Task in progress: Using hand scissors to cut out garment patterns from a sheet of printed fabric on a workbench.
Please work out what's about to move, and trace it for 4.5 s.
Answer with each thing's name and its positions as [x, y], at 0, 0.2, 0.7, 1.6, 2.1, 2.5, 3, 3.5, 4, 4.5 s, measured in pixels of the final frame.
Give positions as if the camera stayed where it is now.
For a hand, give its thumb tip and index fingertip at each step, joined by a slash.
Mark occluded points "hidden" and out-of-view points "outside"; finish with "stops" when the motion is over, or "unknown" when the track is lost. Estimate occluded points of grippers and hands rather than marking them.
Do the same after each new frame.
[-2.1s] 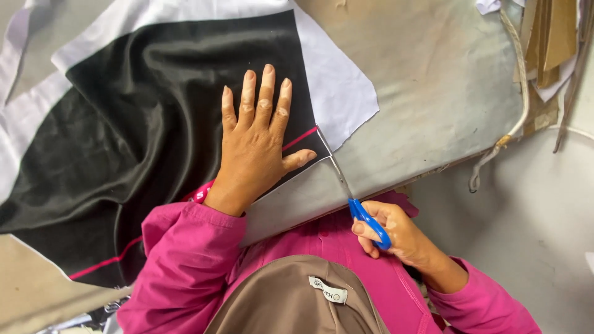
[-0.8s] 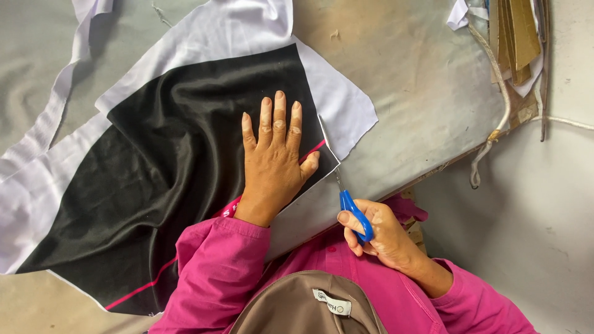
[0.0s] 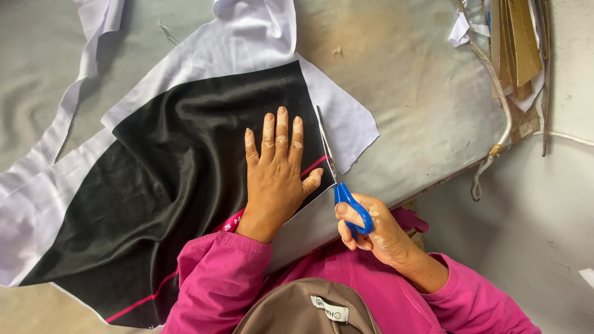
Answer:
blue-handled scissors: [338, 183] [335, 177] [333, 167] [327, 143] [323, 135] [322, 128] [350, 106] [346, 80] [415, 51] [458, 177]
black fabric panel with pink stripe: [186, 181] [186, 181] [186, 181] [186, 181] [186, 181] [186, 181] [186, 181] [200, 165] [213, 119] [233, 81]
long white fabric offcut: [243, 46] [243, 46] [243, 46] [243, 46] [243, 46] [243, 46] [243, 46] [254, 47] [387, 13] [440, 59]
small white fabric scrap: [346, 122] [346, 122] [346, 122] [346, 122] [346, 122] [346, 122] [332, 121] [357, 272] hidden hidden
left hand: [320, 170]/[299, 119] [322, 169]/[299, 119] [321, 171]/[300, 119] [321, 170]/[299, 120] [320, 172]/[299, 121] [319, 172]/[298, 121] [260, 137]/[265, 116] [48, 225]/outside [5, 97]/[4, 106] [238, 136]/[237, 119]
right hand: [337, 207]/[340, 218] [333, 202]/[341, 213] [330, 186]/[331, 201] [323, 160]/[325, 177] [320, 150]/[324, 168] [317, 142]/[321, 160] [357, 140]/[366, 132] [341, 111]/[366, 132] [399, 59]/[402, 79] [436, 208]/[433, 198]

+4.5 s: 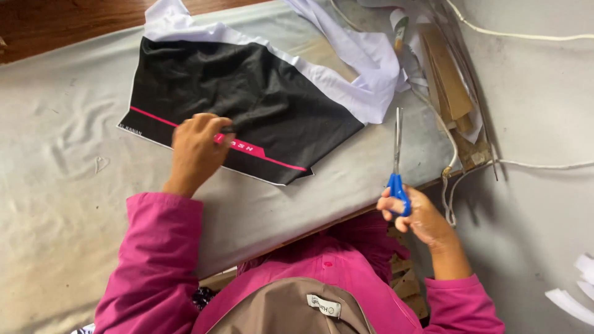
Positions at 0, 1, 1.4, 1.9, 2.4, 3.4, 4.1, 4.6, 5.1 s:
blue-handled scissors: [395, 174] [298, 156] [331, 80] [342, 118] [361, 227] [339, 220] [333, 215] [327, 213] [320, 210]
black fabric panel with pink stripe: [232, 104] [184, 127] [181, 128] [178, 157] [189, 168] [195, 165] stops
long white fabric offcut: [367, 88] [367, 88] [328, 93] [336, 131] stops
left hand: [230, 138]/[229, 123] [128, 153]/[128, 147] [245, 198]/[249, 203] [230, 266]/[227, 264] [210, 128]/[198, 110] [257, 134]/[240, 111] [252, 129]/[234, 110] stops
right hand: [379, 199]/[381, 195] [302, 184]/[302, 153] [348, 101]/[354, 85] [357, 138]/[362, 129] [366, 251]/[368, 253] [341, 242]/[355, 244] [337, 237]/[346, 240] [329, 233]/[342, 238] [321, 229]/[334, 234]

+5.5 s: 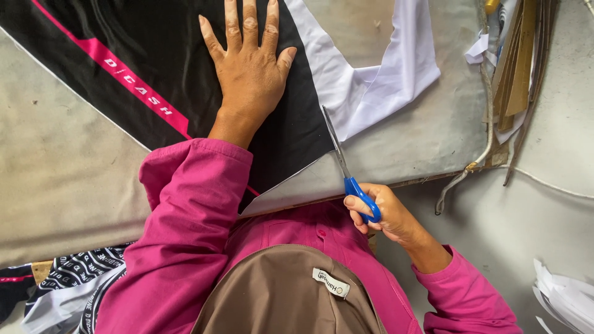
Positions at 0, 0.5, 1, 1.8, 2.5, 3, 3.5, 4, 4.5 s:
blue-handled scissors: [348, 178] [343, 169] [336, 157] [332, 137] [329, 125] [326, 116] [329, 110] [324, 94] [325, 84]
right hand: [345, 202]/[357, 211] [338, 192]/[353, 201] [333, 178]/[344, 190] [327, 157]/[336, 171] [325, 145]/[333, 159] [320, 138]/[332, 152] [325, 131]/[339, 144] [317, 116]/[334, 128] [320, 107]/[338, 119]

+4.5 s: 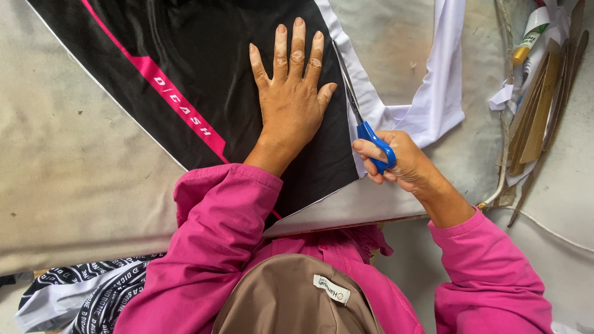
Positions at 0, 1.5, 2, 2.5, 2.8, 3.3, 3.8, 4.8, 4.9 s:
blue-handled scissors: [361, 122] [448, 123] [474, 201] [446, 225] [371, 248] [348, 233] [344, 228] [342, 218] [342, 215]
black fabric panel with pink stripe: [230, 91] [221, 78] [203, 126] [210, 127] stops
long white fabric offcut: [425, 121] [418, 136] [433, 201] [436, 213] [437, 205] stops
left hand: [335, 85]/[319, 33] [280, 210]/[275, 208] [246, 290]/[240, 288] [318, 253]/[315, 255] [322, 177]/[321, 171] [280, 81]/[262, 40] [268, 69]/[243, 31] [267, 69]/[238, 31] [266, 68]/[237, 30]
right hand: [354, 144]/[369, 157] [441, 145]/[452, 146] [454, 224]/[466, 220] [419, 252]/[422, 248] [376, 279]/[368, 274] [346, 259]/[350, 265] [341, 253]/[345, 261] [339, 242]/[346, 251] [343, 239]/[341, 245]

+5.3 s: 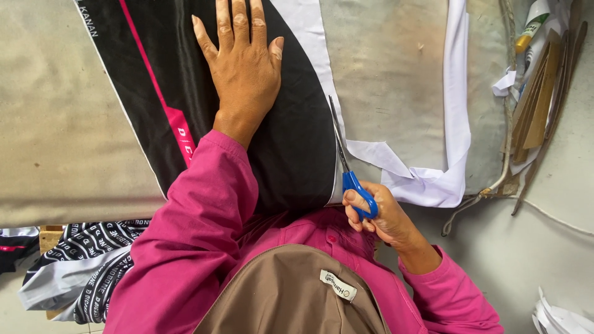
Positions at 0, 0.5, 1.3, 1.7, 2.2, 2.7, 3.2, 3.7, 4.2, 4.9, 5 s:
blue-handled scissors: [347, 172] [349, 161] [350, 150] [345, 138] [343, 128] [342, 118] [340, 104] [334, 92] [330, 83] [321, 68] [319, 65]
right hand: [346, 193]/[346, 204] [350, 182]/[351, 193] [347, 174]/[360, 183] [346, 161]/[351, 171] [344, 152]/[349, 162] [346, 142]/[351, 152] [343, 128]/[353, 139] [340, 116]/[349, 126] [333, 107]/[346, 117] [322, 92]/[342, 100] [321, 89]/[340, 99]

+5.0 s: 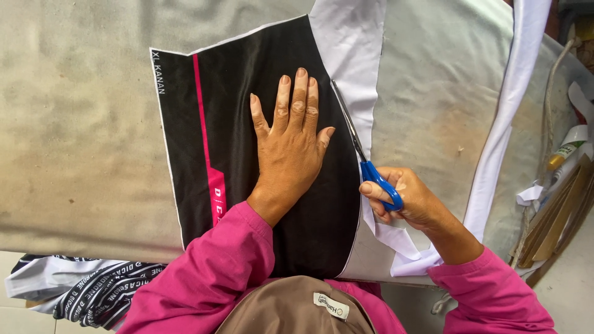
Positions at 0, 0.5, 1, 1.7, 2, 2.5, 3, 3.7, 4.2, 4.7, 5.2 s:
blue-handled scissors: [365, 161] [363, 150] [357, 135] [348, 115] [345, 112] [372, 107] [499, 274] [471, 324] [458, 235] [407, 184] [407, 184]
black fabric panel with pink stripe: [263, 153] [263, 153] [263, 153] [263, 153] [263, 153] [263, 153] [263, 153] [382, 193] [276, 143] [284, 153] [284, 153]
long white fabric offcut: [420, 263] [420, 263] [420, 263] [420, 263] [420, 263] [407, 262] [441, 278] [441, 278] [441, 278] [441, 278] [481, 158]
left hand: [332, 126]/[314, 81] [332, 128]/[312, 80] [332, 126]/[312, 80] [331, 127]/[311, 80] [331, 128]/[311, 80] [331, 128]/[312, 80] [340, 127]/[348, 131] [412, 211]/[427, 197] [263, 214]/[262, 211] [274, 220]/[275, 204] [274, 216]/[272, 191]
right hand: [361, 186]/[377, 198] [358, 176]/[377, 185] [350, 160]/[365, 172] [344, 138]/[348, 152] [339, 134]/[346, 148] [357, 130]/[359, 147] [477, 285]/[469, 288] outside [454, 273]/[452, 270] [465, 217]/[469, 215] [499, 155]/[497, 157]

